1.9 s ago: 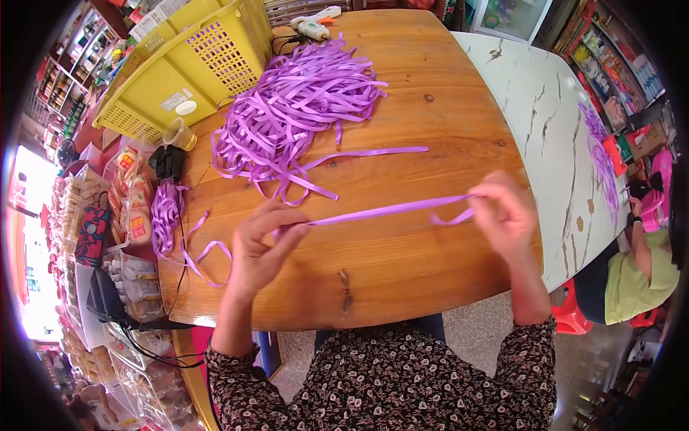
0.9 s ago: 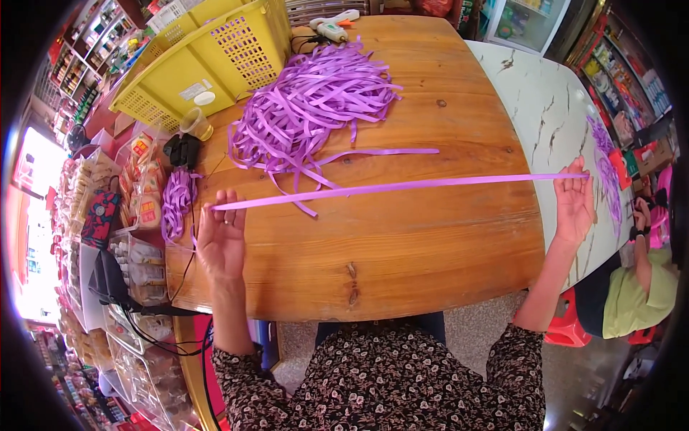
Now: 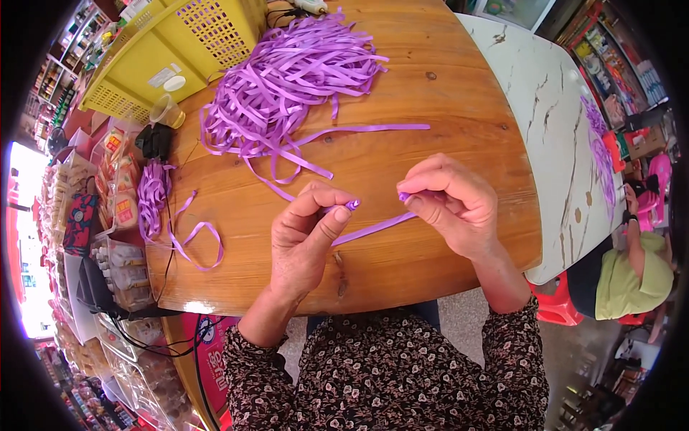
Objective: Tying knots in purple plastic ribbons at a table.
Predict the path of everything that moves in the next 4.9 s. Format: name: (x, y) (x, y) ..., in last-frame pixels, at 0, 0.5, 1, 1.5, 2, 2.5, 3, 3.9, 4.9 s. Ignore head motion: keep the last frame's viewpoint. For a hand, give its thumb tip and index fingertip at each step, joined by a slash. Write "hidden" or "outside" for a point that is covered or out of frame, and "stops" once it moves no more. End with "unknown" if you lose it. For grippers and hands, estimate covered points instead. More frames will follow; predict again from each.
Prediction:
left hand: (348, 211)/(353, 201) (369, 216)/(373, 210) (373, 222)/(374, 208) (373, 224)/(375, 213) (375, 227)/(374, 218) (377, 234)/(370, 227) (371, 234)/(366, 230) (366, 226)/(371, 216) (382, 244)/(370, 223)
right hand: (411, 201)/(407, 188) (394, 213)/(394, 200) (390, 216)/(392, 201) (387, 221)/(387, 209) (386, 225)/(386, 213) (388, 232)/(387, 218) (375, 232)/(374, 215) (380, 216)/(373, 197) (404, 229)/(384, 209)

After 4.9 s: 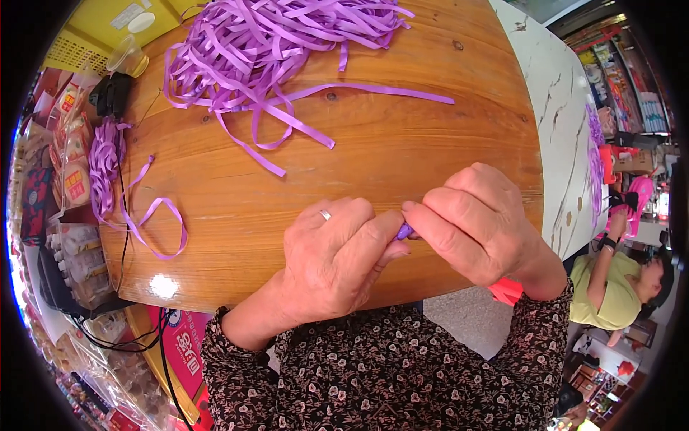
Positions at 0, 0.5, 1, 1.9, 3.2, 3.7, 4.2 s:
purple ribbon: (404, 231) (399, 232) (369, 221) (394, 258) (403, 270) (433, 179) (594, 147)
left hand: (404, 247)/(394, 220) (402, 244)/(390, 229) (404, 271)/(390, 248) (394, 235)/(382, 221) (393, 243)/(381, 226) (360, 183)/(356, 152) (352, 180)/(359, 172)
right hand: (431, 229)/(418, 205) (425, 235)/(416, 215) (408, 273)/(410, 283) (402, 237)/(404, 215) (419, 244)/(410, 239) (504, 190)/(496, 189) (643, 157)/(638, 148)

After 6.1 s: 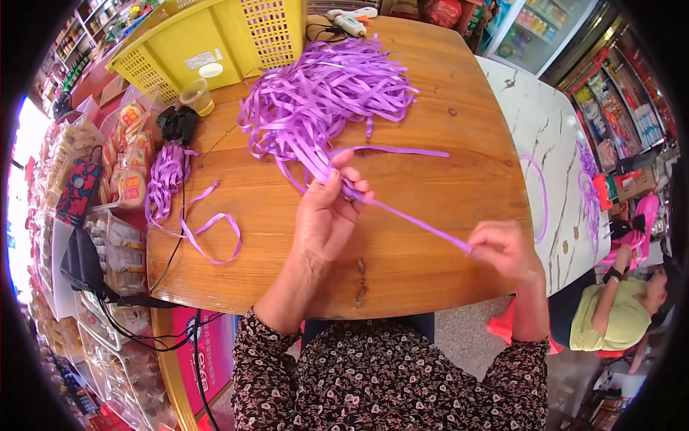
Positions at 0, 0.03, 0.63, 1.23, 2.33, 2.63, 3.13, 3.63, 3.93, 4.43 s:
purple ribbon: (404, 215) (405, 215) (394, 188) (388, 220) (378, 194) (376, 200) (371, 211) (374, 210) (375, 206) (378, 205)
left hand: (330, 173)/(355, 156) (330, 174)/(353, 157) (243, 143)/(247, 141) (465, 237)/(470, 227) (428, 216)/(429, 216) (433, 218)/(432, 219) (441, 223)/(441, 222) (434, 218)/(437, 212) stops
right hand: (470, 252)/(469, 254) (476, 248)/(475, 249) (487, 229)/(486, 228) (480, 236)/(486, 224) (462, 221)/(464, 201) (452, 229)/(449, 210) (455, 241)/(453, 234) (446, 218)/(442, 202) (439, 216)/(439, 202) (438, 225)/(435, 207)

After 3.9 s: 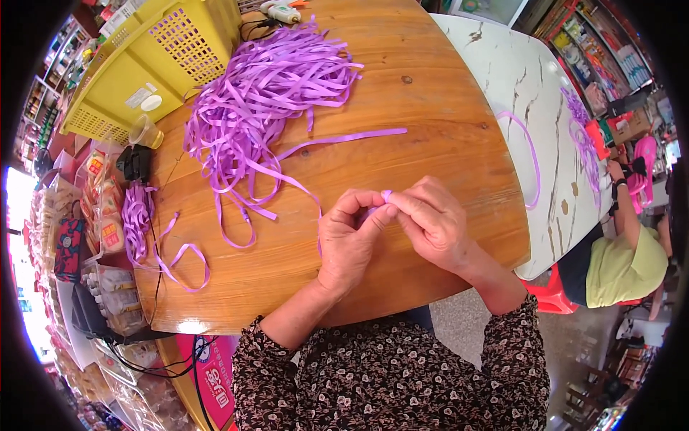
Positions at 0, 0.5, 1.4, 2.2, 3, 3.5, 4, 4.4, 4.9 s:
right hand: (398, 207)/(390, 193) (398, 218)/(389, 198) (405, 210)/(399, 194) (394, 206)/(393, 207) (399, 208)/(397, 198) (400, 214)/(400, 206) (399, 211)/(401, 206) (397, 218)/(399, 204) (399, 215)/(409, 211)

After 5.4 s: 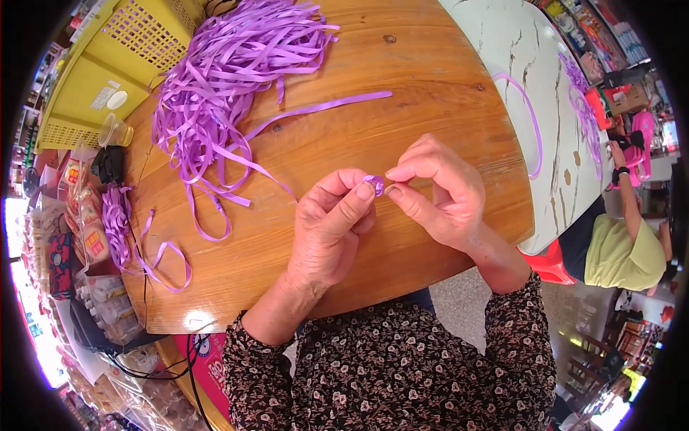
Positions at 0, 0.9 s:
left hand: (364, 186)/(368, 182) (373, 197)/(373, 183)

